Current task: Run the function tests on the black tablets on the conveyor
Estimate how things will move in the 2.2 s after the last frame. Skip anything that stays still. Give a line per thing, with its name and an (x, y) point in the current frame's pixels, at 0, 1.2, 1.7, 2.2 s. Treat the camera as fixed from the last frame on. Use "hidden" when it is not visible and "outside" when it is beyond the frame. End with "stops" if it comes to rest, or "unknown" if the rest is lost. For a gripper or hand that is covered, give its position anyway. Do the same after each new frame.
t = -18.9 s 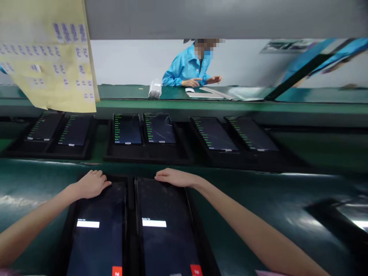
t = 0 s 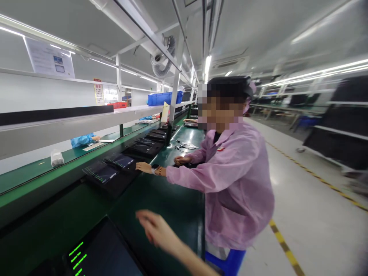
black foam tray: (113, 173) (142, 188) (115, 180) (113, 185)
black tablet with green test list: (102, 172) (124, 188) (99, 181) (94, 185)
black tablet with green test list: (121, 161) (143, 171) (119, 167) (110, 172)

